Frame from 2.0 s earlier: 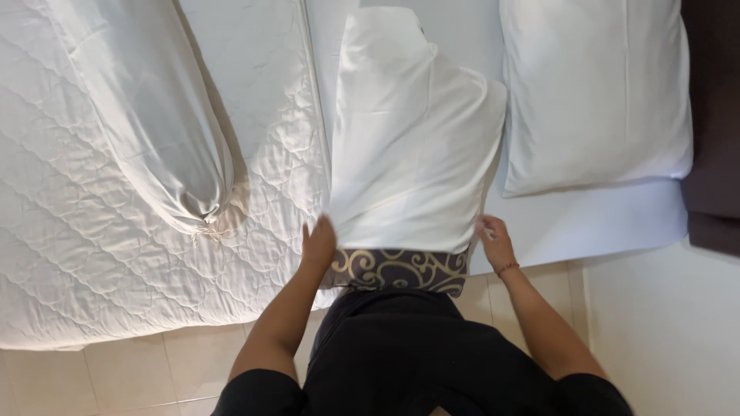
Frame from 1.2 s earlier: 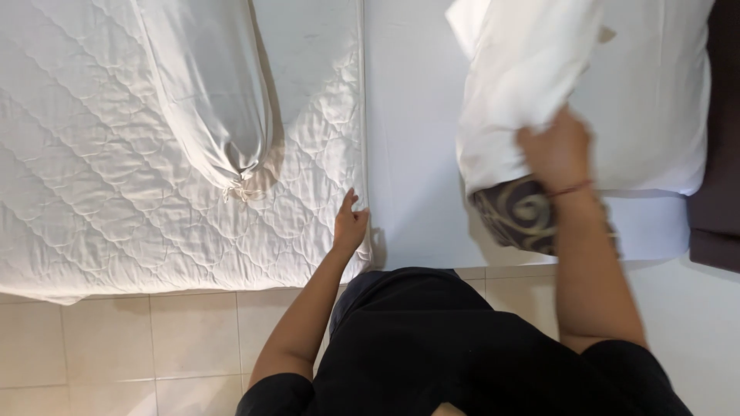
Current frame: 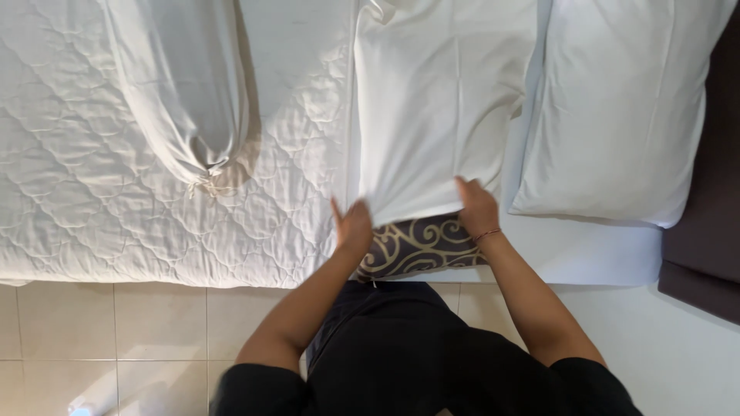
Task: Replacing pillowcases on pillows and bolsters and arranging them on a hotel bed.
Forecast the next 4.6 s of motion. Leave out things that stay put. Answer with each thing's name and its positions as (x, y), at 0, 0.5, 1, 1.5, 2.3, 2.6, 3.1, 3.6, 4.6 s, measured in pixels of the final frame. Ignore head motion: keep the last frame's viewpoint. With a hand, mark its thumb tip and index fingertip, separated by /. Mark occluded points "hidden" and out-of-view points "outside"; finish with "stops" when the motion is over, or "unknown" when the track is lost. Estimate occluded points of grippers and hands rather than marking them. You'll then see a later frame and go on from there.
white pillowcase: (442, 106) (435, 128) (419, 158) (431, 155) (424, 115) (426, 109) (436, 127) (436, 136) (436, 155)
brown pillow with gold swirls: (422, 245) (431, 261) (447, 284) (438, 284) (430, 243) (428, 238) (456, 248) (423, 255) hidden
left hand: (359, 221)/(358, 200) (353, 238)/(352, 217) (325, 296)/(322, 279) (336, 241)/(331, 224) (349, 239)/(347, 224) (365, 240)/(363, 223) (396, 244)/(392, 201) (352, 229)/(349, 210) (346, 247)/(338, 226)
right hand: (462, 199)/(452, 183) (504, 243)/(509, 226) (503, 232)/(497, 228) (489, 190)/(492, 175) (398, 231)/(385, 196) (428, 202)/(423, 188) (423, 247)/(421, 236) (503, 258)/(500, 242) (490, 173)/(487, 169)

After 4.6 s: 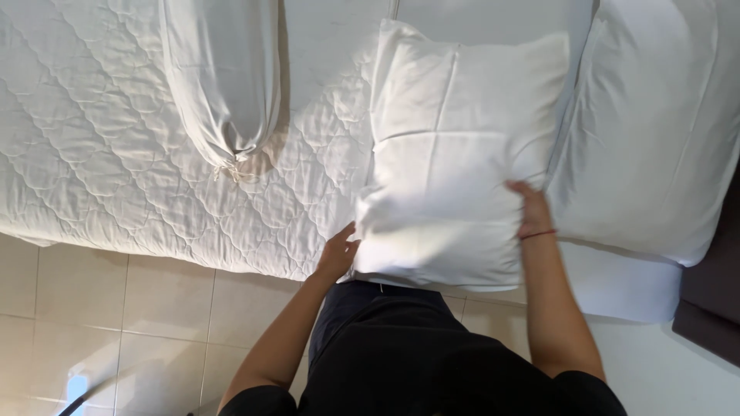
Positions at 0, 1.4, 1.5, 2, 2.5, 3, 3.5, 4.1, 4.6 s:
white pillowcase: (457, 162) (452, 146) (452, 145) (448, 138) (590, 162) (587, 351) (695, 401) (437, 224) (421, 217)
brown pillow with gold swirls: hidden hidden hidden (463, 249) (549, 180) hidden hidden hidden hidden
left hand: (357, 242)/(351, 221) (398, 266)/(400, 226) (407, 275)/(418, 231) (363, 246)/(363, 228) (381, 215)/(386, 217) (392, 237)/(418, 220) (515, 31)/(522, 44) (313, 141)/(304, 130) (346, 225)/(329, 216)
right hand: (510, 185)/(507, 181) (434, 263)/(429, 255) (431, 259)/(424, 251) (519, 240)/(517, 222) outside outside outside (368, 306)/(358, 294) (360, 229)/(357, 219)

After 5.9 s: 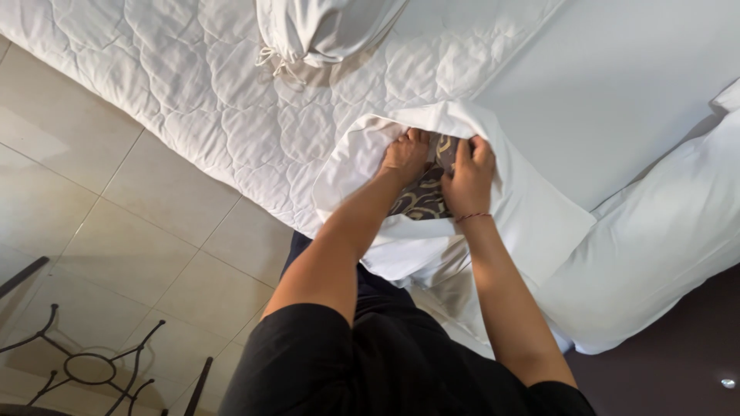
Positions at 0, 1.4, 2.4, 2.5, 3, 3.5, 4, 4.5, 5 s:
white pillowcase: (486, 225) (463, 225) (468, 231) (468, 233) (447, 230) (453, 233) (452, 233) (461, 224) (456, 228)
brown pillow with gold swirls: (425, 185) (390, 198) (397, 200) (394, 194) (412, 165) hidden hidden hidden hidden
left hand: (429, 161)/(424, 138) (339, 227)/(325, 192) (379, 250)/(371, 254) (385, 290)/(376, 263) (346, 305)/(354, 283) (338, 248)/(333, 249) (390, 203)/(393, 198) (303, 205)/(296, 200) (438, 224)/(445, 192)
right hand: (450, 173)/(462, 141) (355, 241)/(355, 236) (403, 192)/(424, 183) (404, 165)/(426, 139) (458, 124)/(460, 127) (459, 94)/(456, 101) (454, 89)/(443, 89) (464, 238)/(493, 225) (459, 249)/(486, 238)

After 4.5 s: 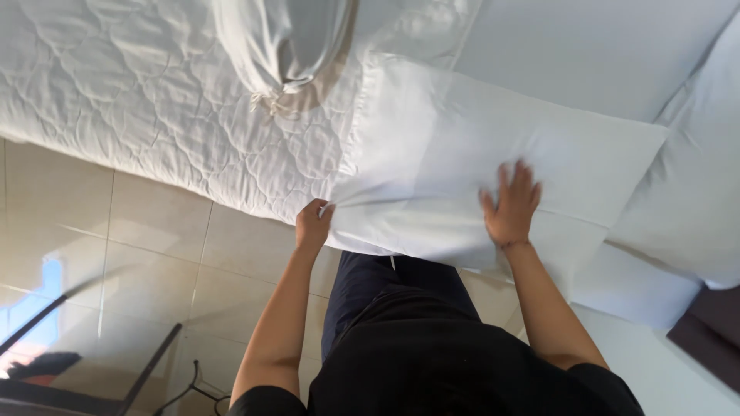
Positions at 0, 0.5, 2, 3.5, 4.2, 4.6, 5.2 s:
white pillowcase: (486, 173) (487, 181) (474, 158) (544, 128) (543, 137) (566, 153) outside
left hand: (333, 207)/(328, 205) (461, 181)/(459, 149) (336, 167)/(335, 139) (465, 256)/(461, 263) (441, 189)/(406, 184) (472, 205)/(450, 203) (671, 283)/(666, 236)
right hand: (490, 185)/(516, 162) (500, 202)/(526, 181) (584, 247)/(600, 232) unknown

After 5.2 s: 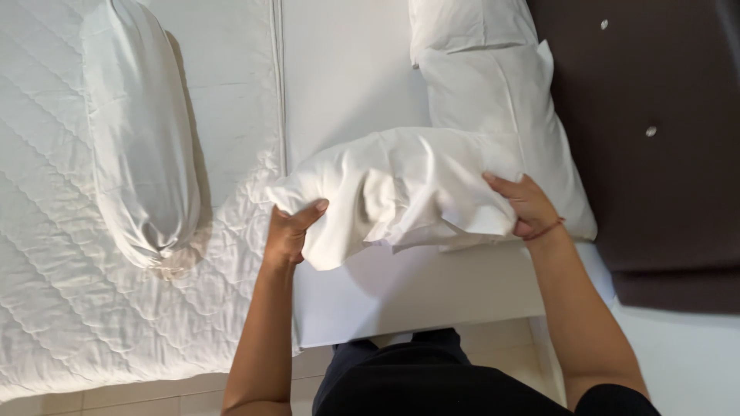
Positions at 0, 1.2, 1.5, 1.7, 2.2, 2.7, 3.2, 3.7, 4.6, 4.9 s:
white pillowcase: (399, 191) outside (512, 9) (497, 29) (506, 42) (500, 46) (499, 49) (500, 53) hidden hidden
left hand: (326, 204)/(320, 186) outside (466, 62)/(455, 63) (447, 88)/(442, 99) (452, 107)/(443, 108) (447, 107)/(449, 116) (454, 127)/(447, 132) (466, 236)/(439, 232) outside outside
right hand: (486, 179)/(475, 174) outside (568, 62)/(568, 60) (559, 88)/(552, 96) (574, 90)/(573, 89) (560, 104)/(551, 111) (559, 119)/(562, 116) (562, 202)/(576, 190) (440, 339)/(433, 337) outside

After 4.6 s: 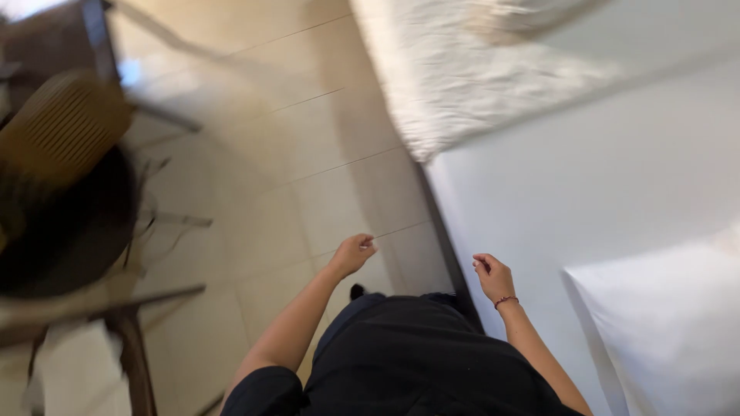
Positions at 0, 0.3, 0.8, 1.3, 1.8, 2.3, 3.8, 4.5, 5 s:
white drawstring bolster case: (79, 372) (79, 372) (79, 372) (79, 372) (98, 385) outside (317, 188) (411, 128) (528, 134)
left hand: (376, 248)/(371, 238) (264, 278)/(261, 272) (204, 359)/(208, 357) (147, 399)/(154, 394) outside (39, 415)/outside (246, 139)/(249, 121) (404, 38)/(431, 5) (545, 7)/outside
right hand: (476, 262)/(473, 257) (349, 246)/(346, 242) (242, 262)/(242, 263) (119, 335)/(120, 335) (84, 348)/(83, 334) (59, 411)/(48, 408) (417, 222)/(420, 214) (424, 215)/(436, 222) (570, 239)/(565, 241)

